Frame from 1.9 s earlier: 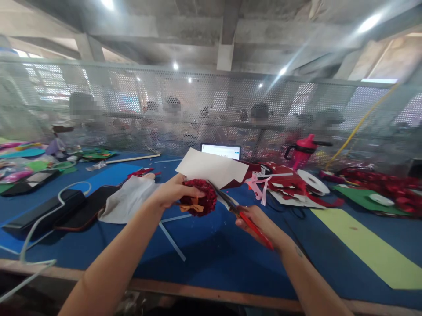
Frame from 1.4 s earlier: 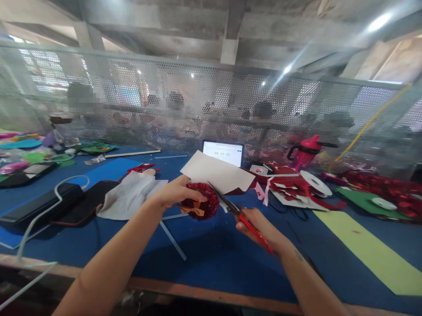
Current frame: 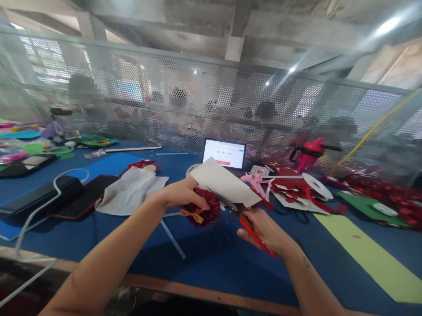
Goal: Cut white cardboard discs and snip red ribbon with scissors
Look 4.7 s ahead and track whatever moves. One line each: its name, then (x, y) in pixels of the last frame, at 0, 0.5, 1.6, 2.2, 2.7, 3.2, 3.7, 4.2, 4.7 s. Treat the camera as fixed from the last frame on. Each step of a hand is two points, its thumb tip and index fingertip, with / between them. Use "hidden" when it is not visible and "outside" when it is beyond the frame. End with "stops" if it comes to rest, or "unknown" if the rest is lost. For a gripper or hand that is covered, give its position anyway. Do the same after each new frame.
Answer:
dark red ribbon rosette with gold bow: (203, 207) (202, 208) (209, 191) (208, 194) (203, 198) (199, 201) stops
white cardboard sheet with flaps: (226, 183) (226, 184) (228, 174) (242, 166) (241, 169) (240, 176) (238, 179) (232, 181) (235, 181)
left hand: (208, 208)/(217, 190) (208, 209)/(213, 198) (216, 197)/(211, 189) (216, 198)/(211, 189) (211, 200)/(209, 191) (208, 203)/(206, 194) (206, 204)/(205, 197) (206, 204)/(204, 199) (207, 205)/(203, 200)
right hand: (236, 229)/(240, 224) (234, 227)/(242, 227) (237, 223)/(247, 225) (237, 222)/(248, 224) (234, 228)/(245, 225) (233, 231)/(244, 229) (240, 238)/(240, 232) stops

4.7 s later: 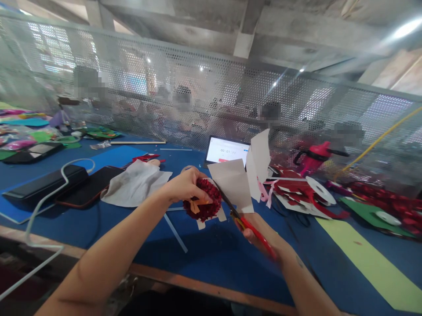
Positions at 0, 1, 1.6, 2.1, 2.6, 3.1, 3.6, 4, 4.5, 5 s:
red-handled scissors: (244, 221) (244, 221) (244, 220) (243, 222) (243, 223) (244, 221) (263, 205) (249, 205) (261, 206) (288, 204)
dark red ribbon rosette with gold bow: (203, 199) (200, 200) (196, 201) (196, 202) (196, 202) (193, 199) (205, 206) (216, 213) (222, 210) (243, 190)
white cardboard sheet with flaps: (241, 179) (227, 190) (220, 214) (220, 216) (222, 217) (221, 215) (228, 204) (231, 219) (237, 220) (244, 229)
left hand: (212, 202)/(208, 196) (208, 205)/(206, 197) (206, 207)/(210, 194) (206, 208)/(208, 197) (205, 210)/(209, 197) (200, 204)/(203, 194) (213, 212)/(215, 200) (223, 219)/(224, 209) (225, 208)/(225, 195) (246, 219)/(245, 194)
right hand: (244, 232)/(244, 232) (242, 232)/(250, 232) (237, 232)/(249, 231) (233, 233)/(246, 231) (233, 230)/(246, 234) (236, 233)/(249, 230) (238, 218)/(251, 219) (224, 219)/(239, 216) (231, 215)/(245, 215) (251, 199)/(269, 207)

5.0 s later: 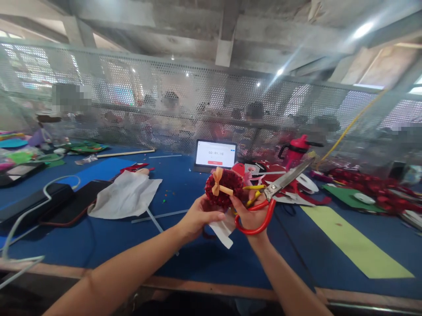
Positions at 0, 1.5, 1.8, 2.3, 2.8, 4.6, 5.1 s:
red-handled scissors: (265, 197) (226, 220) (225, 219) (224, 221) (225, 220) (230, 222) (231, 220)
dark red ribbon rosette with gold bow: (224, 189) (185, 174) (180, 173) (179, 175) (191, 181) (196, 188) (195, 187)
white cardboard sheet with flaps: (226, 225) (217, 189) (213, 189) (210, 189) (215, 192) (242, 207) (243, 206)
left hand: (226, 215)/(226, 192) (191, 176)/(188, 169) (185, 172)/(182, 165) (184, 173)/(180, 164) (198, 180)/(194, 173) (202, 192)/(202, 184) (202, 190)/(200, 182)
right hand: (233, 196)/(249, 202) (214, 237)/(222, 230) (215, 234)/(223, 232) (215, 235)/(222, 233) (218, 229)/(219, 230) (233, 230)/(217, 235) unknown

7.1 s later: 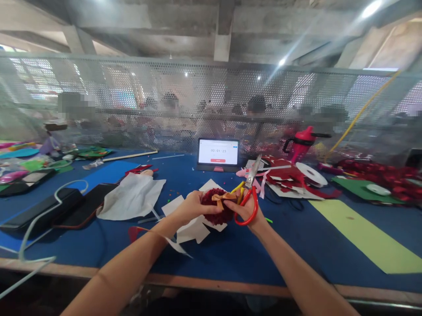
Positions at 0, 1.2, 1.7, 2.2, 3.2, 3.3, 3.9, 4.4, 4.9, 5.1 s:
red-handled scissors: (248, 190) (282, 188) (351, 226) (293, 208) (231, 188) (233, 187) (243, 178) (251, 183) (269, 179) (268, 179)
dark red ribbon rosette with gold bow: (218, 206) (239, 188) (288, 215) (297, 220) (320, 230) stops
white cardboard sheet with flaps: (196, 219) (200, 211) (200, 211) (200, 211) (200, 211) (200, 211) (199, 207) (202, 207) (209, 206) (210, 208)
white cardboard disc: hidden (195, 172) (196, 173) (192, 175) (183, 171) (185, 173) (203, 188) (206, 195) stops
left hand: (221, 209)/(221, 205) (178, 167)/(189, 172) (185, 170)/(190, 173) (188, 174)/(187, 176) (179, 169)/(176, 171) (182, 171)/(180, 172) (199, 187)/(195, 187) (202, 194)/(196, 191) (199, 200)/(190, 191) (200, 203)/(195, 184)
right hand: (225, 202)/(238, 197) (250, 188)/(266, 188) (299, 215)/(313, 221) unknown

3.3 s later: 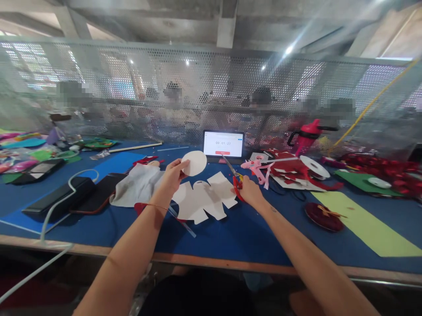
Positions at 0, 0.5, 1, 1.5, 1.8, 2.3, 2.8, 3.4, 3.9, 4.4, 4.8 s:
red-handled scissors: (238, 177) (250, 169) (258, 173) (276, 169) (275, 169) (260, 177) (261, 178) (259, 177) (250, 179) (251, 177) (250, 174)
white cardboard sheet with flaps: (205, 198) (207, 195) (211, 195) (218, 194) (219, 195) (211, 189) (210, 185) (206, 176) (219, 182) (214, 186) (212, 191)
white cardboard disc: (193, 163) (211, 178) (213, 184) (211, 184) (213, 186) (209, 176) (206, 173) (197, 164) (213, 172) (213, 175) (210, 178)
left hand: (191, 161)/(187, 162) (207, 176)/(203, 176) (210, 183)/(204, 181) (207, 188)/(198, 180) (209, 191)/(202, 173) (207, 180)/(202, 172) (205, 176)/(202, 169) (200, 168)/(195, 161) (215, 178)/(210, 170) (206, 171)/(202, 171) (212, 183)/(210, 177)

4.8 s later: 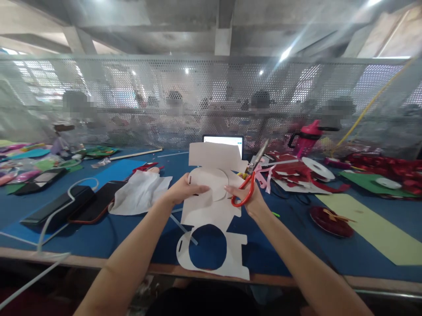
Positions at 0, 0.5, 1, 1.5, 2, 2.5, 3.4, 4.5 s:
red-handled scissors: (249, 178) (273, 175) (262, 180) (256, 180) (247, 183) (249, 182) (257, 174) (242, 192)
white cardboard sheet with flaps: (211, 197) (203, 177) (227, 200) (228, 206) (231, 215) (232, 215) (233, 206) (209, 166)
white cardboard disc: (209, 183) (195, 168) (216, 186) (220, 191) (218, 205) (219, 205) (217, 199) (201, 169)
left hand: (210, 189)/(209, 183) (201, 174)/(197, 170) (220, 191)/(219, 185) (224, 196)/(223, 189) (212, 197)/(215, 183) (216, 194)/(215, 182) (213, 191)/(212, 178) (193, 170)/(184, 162)
right hand: (224, 188)/(235, 178) (247, 180)/(259, 178) (239, 185)/(245, 185) (236, 190)/(237, 186) (233, 200)/(232, 194) (235, 199)/(234, 194) (245, 184)/(248, 183) (225, 203)/(236, 203)

